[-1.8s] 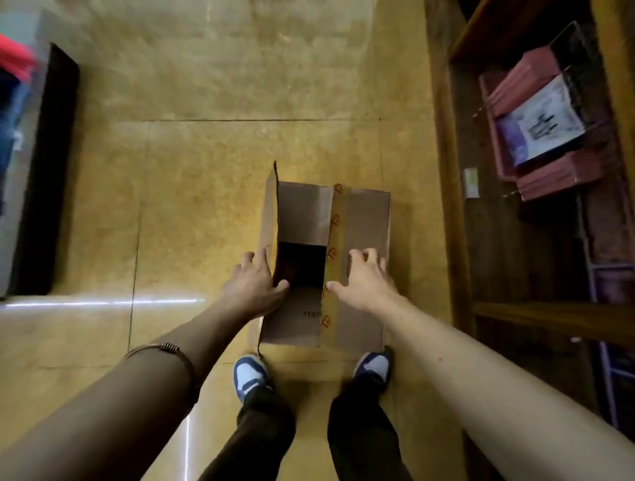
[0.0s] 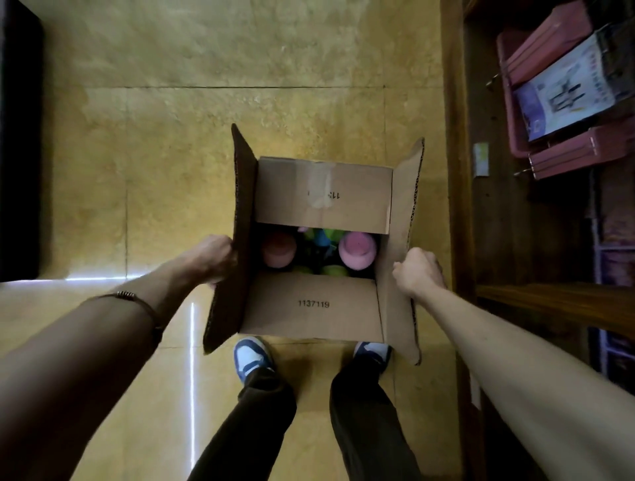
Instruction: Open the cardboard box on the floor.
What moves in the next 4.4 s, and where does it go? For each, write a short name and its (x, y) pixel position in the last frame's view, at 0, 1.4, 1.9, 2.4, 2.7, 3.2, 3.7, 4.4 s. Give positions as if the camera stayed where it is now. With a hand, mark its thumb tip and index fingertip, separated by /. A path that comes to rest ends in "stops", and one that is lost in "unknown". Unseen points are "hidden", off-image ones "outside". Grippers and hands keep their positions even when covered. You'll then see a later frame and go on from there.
brown cardboard box: (317, 250) outside outside outside outside outside outside outside
right hand: (402, 263)/(405, 265) outside outside outside outside outside outside outside

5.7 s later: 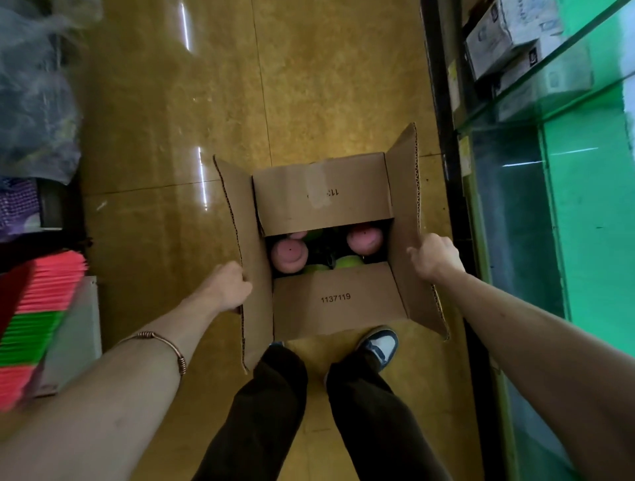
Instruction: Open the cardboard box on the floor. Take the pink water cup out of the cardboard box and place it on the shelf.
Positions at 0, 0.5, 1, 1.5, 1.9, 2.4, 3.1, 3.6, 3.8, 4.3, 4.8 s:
left hand: (242, 279)/(240, 293) (252, 283)/(227, 236) (269, 294)/(279, 246) (270, 276)/(255, 264) (259, 269)/(252, 255) (304, 256)/(303, 224) (289, 176)/(288, 147) (289, 159)/(288, 160) (293, 163)/(288, 162) (302, 239)/(300, 235) (327, 298)/(322, 285)
right hand: (411, 246)/(420, 248) (422, 254)/(418, 211) (414, 259)/(414, 225) (398, 257)/(409, 252) (394, 267)/(401, 267) (349, 251)/(353, 233) (345, 175)/(349, 148) (340, 164)/(340, 158) (336, 164)/(342, 164) (345, 231)/(346, 214) (342, 301)/(346, 273)

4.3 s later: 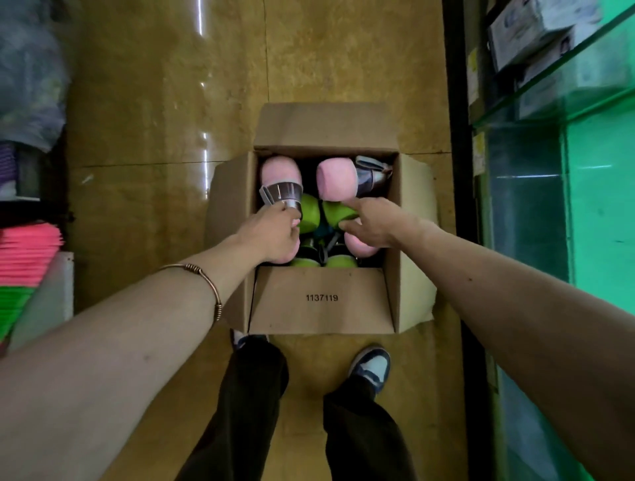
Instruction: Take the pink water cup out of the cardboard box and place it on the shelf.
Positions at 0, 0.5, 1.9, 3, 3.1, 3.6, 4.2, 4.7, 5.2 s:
brown cardboard box: (324, 233) (325, 237) (323, 260) (321, 243) stops
pink water cup with steel lid: (282, 185) (282, 185) (282, 185) (282, 185) (282, 185) (282, 185) (282, 185) (287, 188) (302, 193)
left hand: (293, 227)/(291, 222) (316, 295)/(313, 280) (296, 356)/(287, 343) (273, 334)/(276, 314) (262, 332)/(269, 305) (243, 268)/(277, 215) (259, 208)/(315, 177) (277, 208)/(309, 210) (297, 218)/(323, 189)
right hand: (340, 222)/(344, 203) (332, 299)/(339, 269) (360, 355)/(358, 341) (343, 334)/(354, 308) (338, 333)/(357, 300) (355, 315)/(402, 270) (323, 266)/(366, 240) (299, 251)/(333, 238) (293, 254)/(329, 235)

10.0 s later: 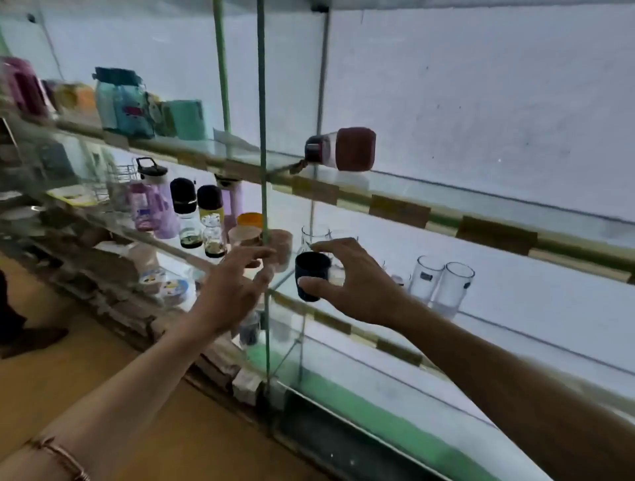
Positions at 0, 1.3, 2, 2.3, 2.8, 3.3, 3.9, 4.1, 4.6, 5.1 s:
pink water cup with steel lid: outside outside outside outside outside outside (209, 400) (194, 341) (276, 172) (354, 138)
left hand: (274, 262)/(277, 250) outside outside outside outside outside (213, 442)/(176, 368) (204, 380)/(153, 302) (285, 181)/(246, 145) (347, 149)/(327, 118)
right hand: (300, 279)/(310, 247) outside outside outside outside outside (234, 447)/(249, 396) (227, 390)/(246, 342) (301, 234)/(320, 195) (369, 176)/(387, 163)

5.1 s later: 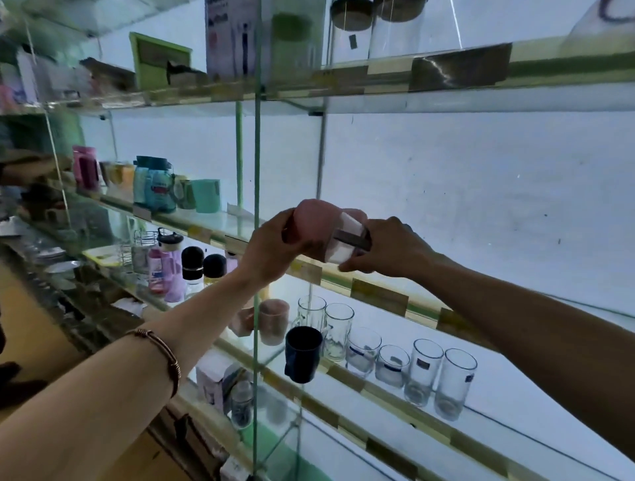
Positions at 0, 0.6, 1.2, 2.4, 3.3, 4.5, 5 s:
pink water cup with steel lid: (327, 231) (308, 231) (307, 231) (292, 273) hidden hidden hidden
left hand: (320, 241)/(305, 212) (292, 236)/(298, 219) (290, 249)/(286, 228) outside/(213, 468) outside outside outside
right hand: (340, 267)/(360, 254) (313, 248)/(330, 219) (321, 249)/(333, 220) (213, 471)/(224, 409) outside outside outside

